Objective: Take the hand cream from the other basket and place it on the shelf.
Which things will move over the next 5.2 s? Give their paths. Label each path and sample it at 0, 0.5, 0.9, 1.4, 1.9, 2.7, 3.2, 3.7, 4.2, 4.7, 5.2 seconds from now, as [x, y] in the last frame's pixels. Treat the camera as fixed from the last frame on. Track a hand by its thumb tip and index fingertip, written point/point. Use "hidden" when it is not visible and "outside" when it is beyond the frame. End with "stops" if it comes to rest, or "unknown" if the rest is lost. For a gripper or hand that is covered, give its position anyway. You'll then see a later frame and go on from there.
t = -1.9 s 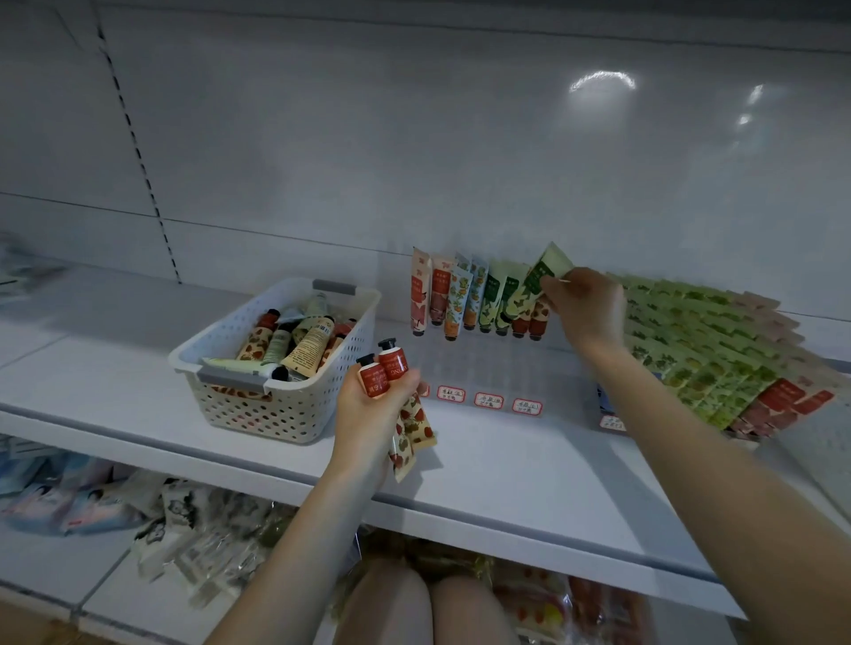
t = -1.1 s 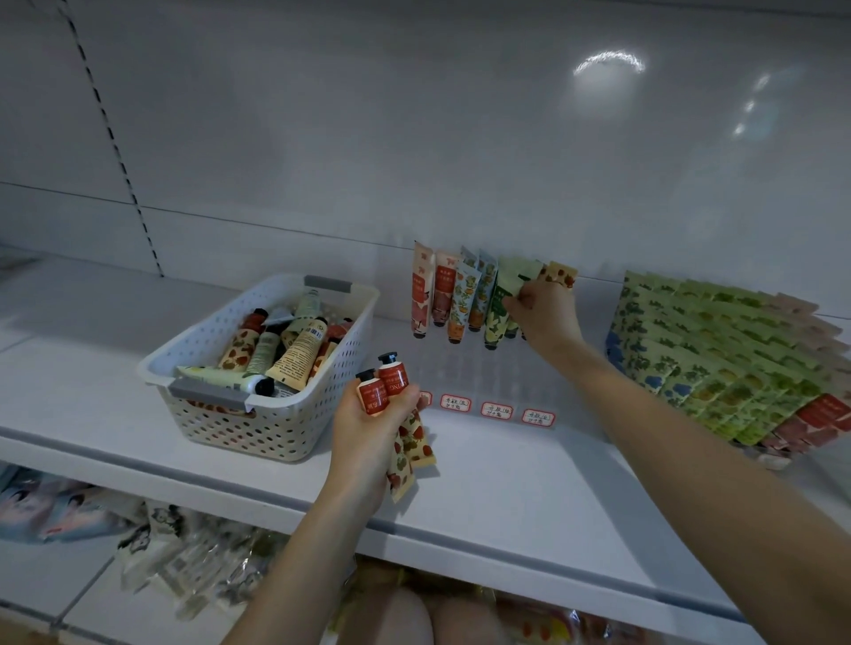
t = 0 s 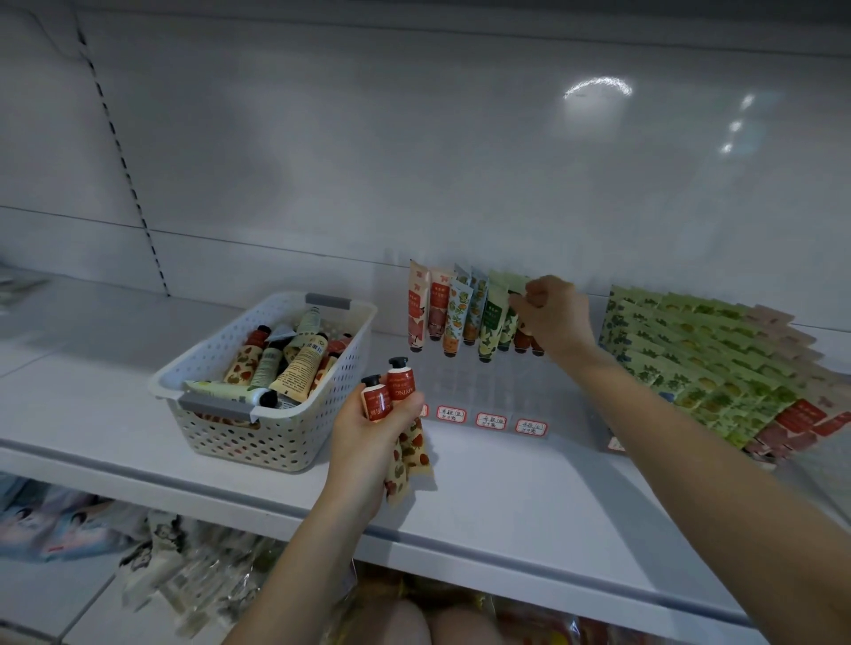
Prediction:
cream and red nut-print hand cream tube: [410, 416] [465, 458] [471, 426] [523, 423] [543, 313] [533, 320] [533, 320] [536, 328] stops
cream and red nut-print hand cream tube: [387, 436] [422, 455] [390, 462] [439, 426] [422, 441] [428, 443] [436, 427] [489, 363] [539, 380] [582, 304] [570, 311]
left hand: [421, 392]/[410, 384] [486, 427]/[462, 407] [437, 413]/[428, 399] [483, 403]/[475, 400] [415, 385]/[435, 403] [429, 382]/[439, 401] [437, 380]/[432, 367] [450, 373]/[461, 379] [528, 419]/[508, 399] [483, 466]/[462, 469] [483, 465]/[463, 457]
right hand: [515, 293]/[528, 298] [459, 381]/[453, 382] [520, 432]/[509, 414] [515, 443]/[517, 436] [536, 328]/[543, 346] [529, 333]/[535, 345] [528, 338]/[536, 354] [528, 377]/[516, 374] [542, 378]/[544, 376] [586, 295]/[597, 290] [571, 303]/[579, 306]

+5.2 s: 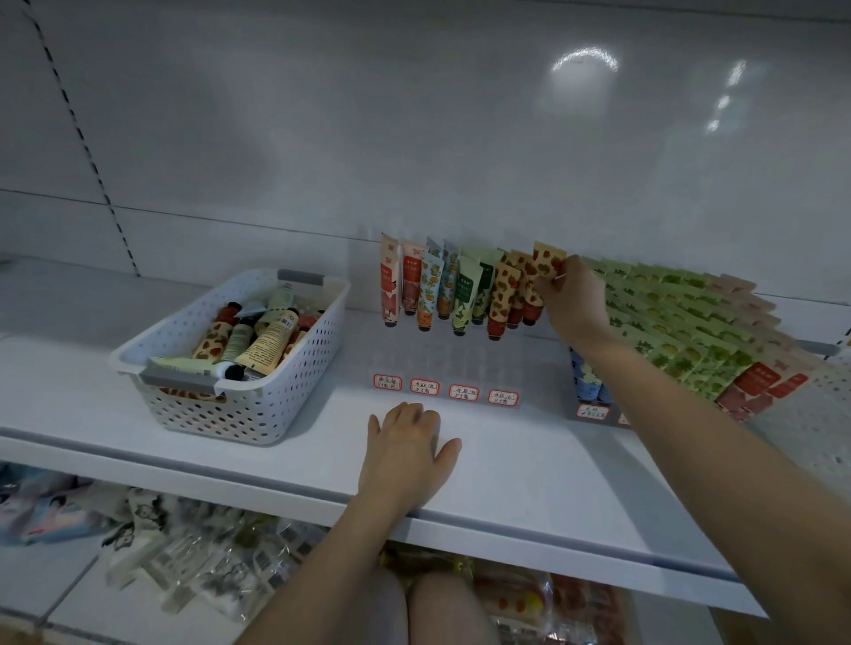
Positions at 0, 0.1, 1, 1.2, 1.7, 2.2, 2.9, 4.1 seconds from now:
cream and red nut-print hand cream tube: [540, 282] [547, 281] [525, 298] stops
right hand: [541, 274]/[549, 277] [549, 274]/[557, 277] [526, 290]/[535, 292] [524, 290]/[534, 292] [523, 295]/[533, 296] [524, 297]/[533, 298] [530, 300]/[535, 303] [542, 264]/[538, 276]

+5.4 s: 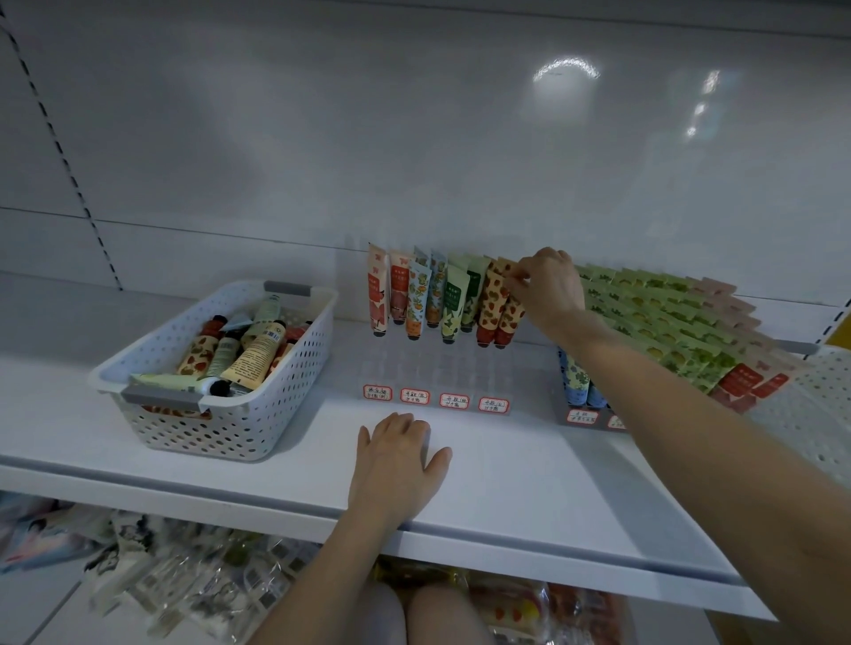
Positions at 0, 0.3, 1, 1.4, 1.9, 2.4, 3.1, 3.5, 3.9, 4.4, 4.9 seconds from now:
cream and red nut-print hand cream tube: [254, 356] [254, 356] [254, 356] [254, 356] [263, 355] [257, 314] [331, 287] [425, 403] [485, 334] [493, 304] [491, 314]
green hand cream tube: hidden hidden hidden hidden hidden hidden [199, 262] [324, 367] [394, 383] [380, 387] [386, 388]
green hand cream tube: [179, 383] [179, 383] [179, 383] [193, 384] [210, 384] [218, 377] [175, 280] [304, 386] [374, 402] [358, 407] [362, 410]
left hand: [444, 443]/[428, 431] [445, 442]/[429, 431] [318, 337]/[311, 323] [216, 384]/[187, 391] [229, 383]/[221, 383] [206, 394]/[231, 380] [233, 268]/[217, 250] [363, 371]/[345, 357] [417, 377]/[403, 376] [401, 386]/[378, 369] [403, 387]/[386, 370]
right hand: [515, 269]/[515, 276] [514, 272]/[514, 279] [428, 237]/[424, 242] [278, 290]/[295, 307] [244, 346]/[264, 319] [247, 297]/[265, 306] [325, 271]/[310, 279] [424, 366]/[399, 389] [498, 323]/[504, 326] [497, 293]/[505, 303] [492, 304]/[501, 320]

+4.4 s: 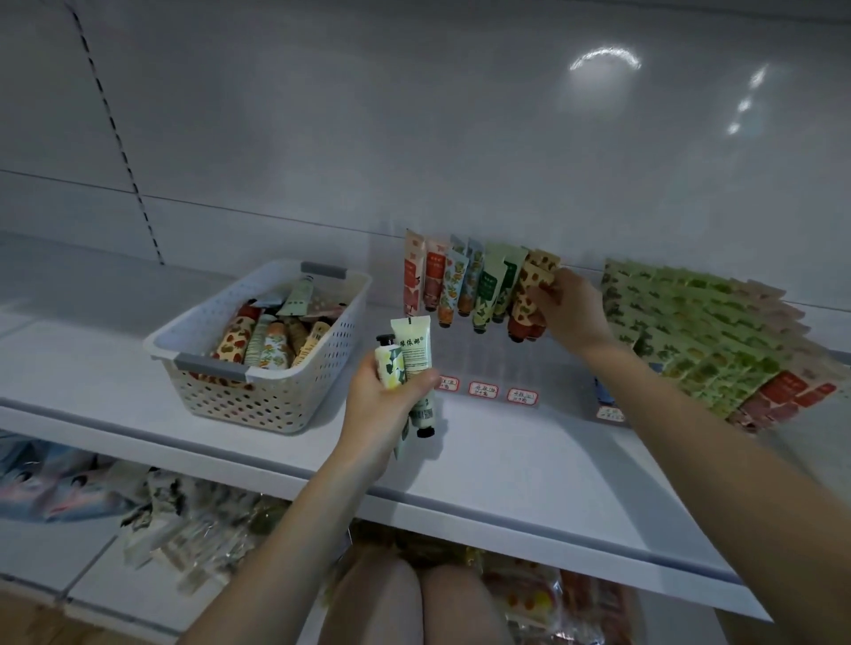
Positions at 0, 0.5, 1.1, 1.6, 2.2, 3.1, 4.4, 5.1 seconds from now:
green hand cream tube: [418, 370] [423, 371] [436, 369] [487, 373] [536, 302] [509, 278] [500, 293] [503, 297]
green hand cream tube: [394, 388] [397, 390] [403, 393] [438, 415] [402, 414] [410, 387] [409, 392] [416, 393]
left hand: [438, 370]/[416, 352] [439, 372]/[424, 354] [441, 367]/[434, 353] [482, 369]/[487, 365] [435, 365]/[425, 388] [415, 345]/[420, 361] stops
right hand: [535, 284]/[542, 295] [528, 296]/[536, 312] [544, 289]/[550, 306] [493, 319]/[489, 326] [560, 257]/[558, 273] [532, 239]/[529, 250] [513, 253]/[512, 264] [513, 257]/[512, 269]

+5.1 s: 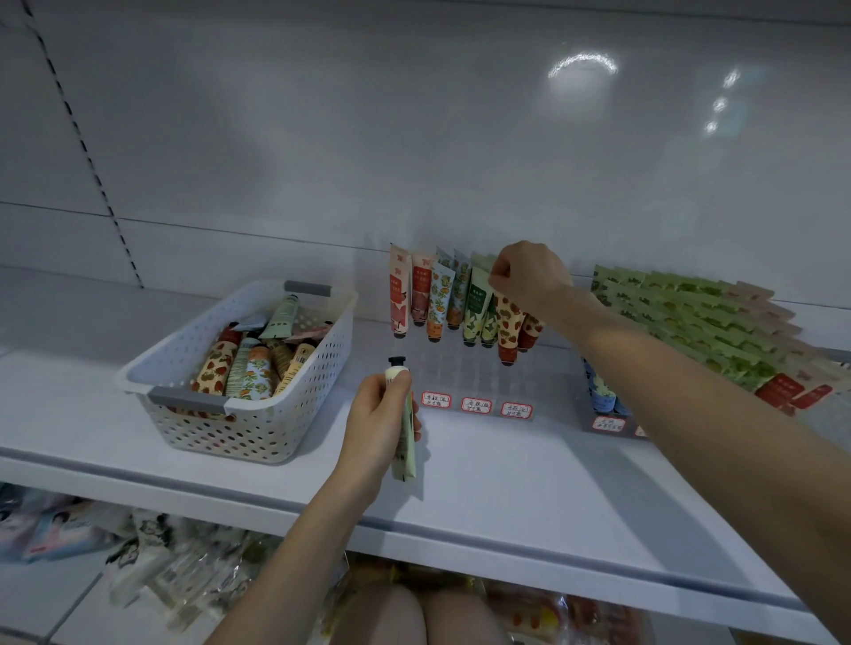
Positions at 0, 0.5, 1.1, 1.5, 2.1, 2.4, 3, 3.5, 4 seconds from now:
green hand cream tube: [403, 419] [401, 420] [417, 415] [434, 367] [459, 397] [487, 349] [483, 313] [470, 323] [475, 324]
left hand: [406, 370]/[412, 387] [405, 370]/[411, 386] [421, 365]/[425, 380] [409, 359]/[411, 345] [436, 431]/[430, 407] [422, 427]/[414, 406] [421, 431]/[417, 416] stops
right hand: [499, 269]/[499, 280] [490, 269]/[495, 271] [524, 282]/[523, 285] [533, 259]/[528, 278] [497, 370]/[496, 376] [513, 320]/[508, 335] [513, 279]/[511, 298] [490, 290]/[492, 314] [501, 293]/[502, 312]

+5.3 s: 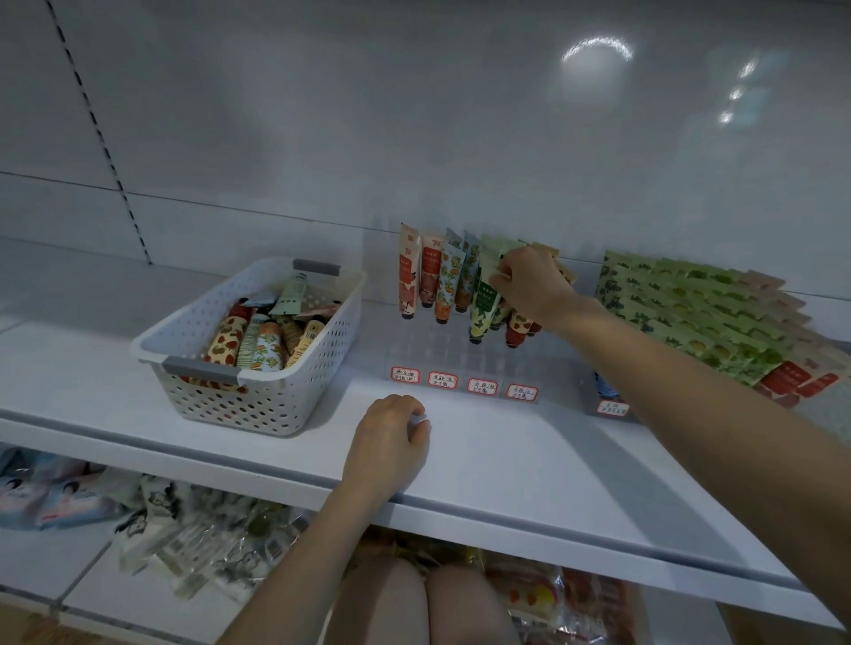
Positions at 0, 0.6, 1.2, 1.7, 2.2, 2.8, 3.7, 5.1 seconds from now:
pink hand cream tube: hidden hidden hidden hidden [313, 309] [309, 311] [340, 193] [457, 266]
bunch of orange-print and nut-print hand cream tubes: [285, 346] [285, 346] [285, 346] [285, 346] [285, 346] [277, 327] [266, 297] [367, 396]
left hand: [424, 410]/[422, 403] [422, 410]/[422, 406] [422, 410]/[421, 408] [420, 411]/[422, 409] [412, 375]/[410, 366] [318, 335]/[286, 348] [286, 294]/[277, 294] [406, 380]/[392, 379]
right hand: [506, 272]/[514, 289] [502, 271]/[508, 286] [491, 271]/[496, 282] [489, 269]/[501, 277] [485, 217]/[489, 224] [316, 298]/[318, 302] [376, 160]/[373, 187] [481, 218]/[487, 232]

